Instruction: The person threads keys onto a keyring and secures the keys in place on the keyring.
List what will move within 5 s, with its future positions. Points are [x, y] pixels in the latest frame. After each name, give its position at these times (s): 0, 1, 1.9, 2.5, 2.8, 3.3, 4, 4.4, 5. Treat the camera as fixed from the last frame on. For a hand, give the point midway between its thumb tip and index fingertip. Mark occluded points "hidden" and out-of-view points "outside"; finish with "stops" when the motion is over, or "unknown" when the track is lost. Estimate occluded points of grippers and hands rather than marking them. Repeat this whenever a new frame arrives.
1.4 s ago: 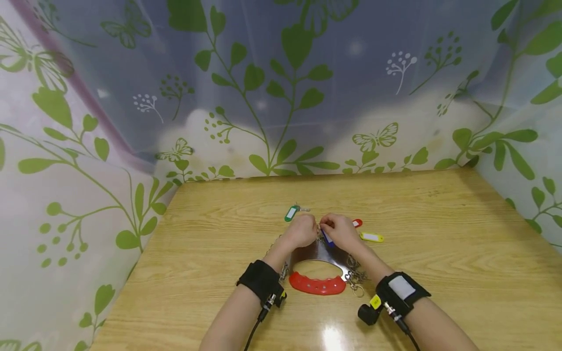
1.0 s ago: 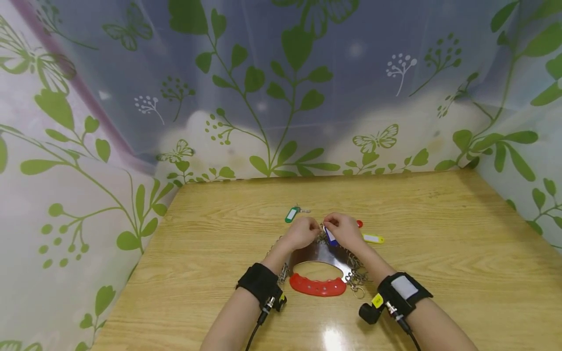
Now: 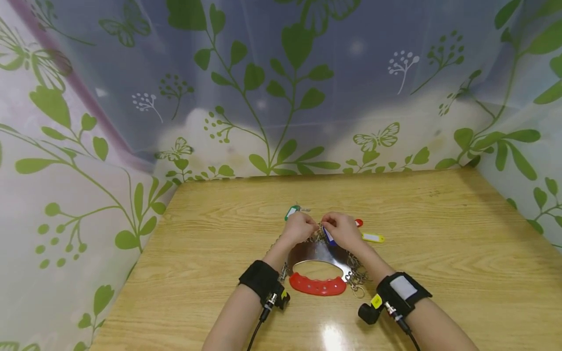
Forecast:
key with blue tag: [329, 235] [331, 236] [329, 236] [330, 235] [330, 235] [333, 235] [334, 223] [328, 214] [328, 215]
left hand: [316, 226] [318, 228] [314, 228] [320, 229] [319, 229] [319, 225] [317, 223] [315, 222] [304, 221]
right hand: [320, 220] [323, 220] [320, 222] [322, 220] [322, 220] [322, 219] [327, 214] stops

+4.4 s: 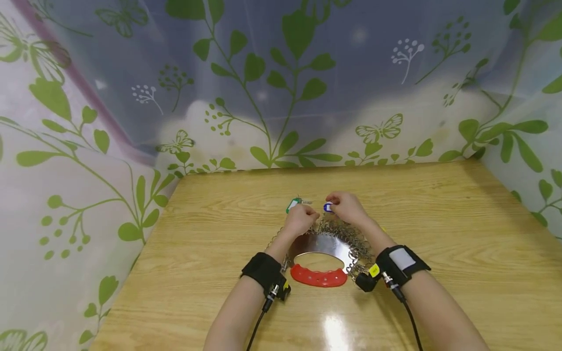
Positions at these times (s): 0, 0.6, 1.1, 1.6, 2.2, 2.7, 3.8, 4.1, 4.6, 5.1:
left hand: [316, 215] [305, 214] [301, 222] [301, 222] [303, 220] [302, 222] [303, 217] [306, 218] [297, 221] [294, 222]
right hand: [327, 202] [327, 204] [326, 205] [325, 206] [325, 208] [328, 210] [320, 204] [302, 193] [299, 205] [299, 205]

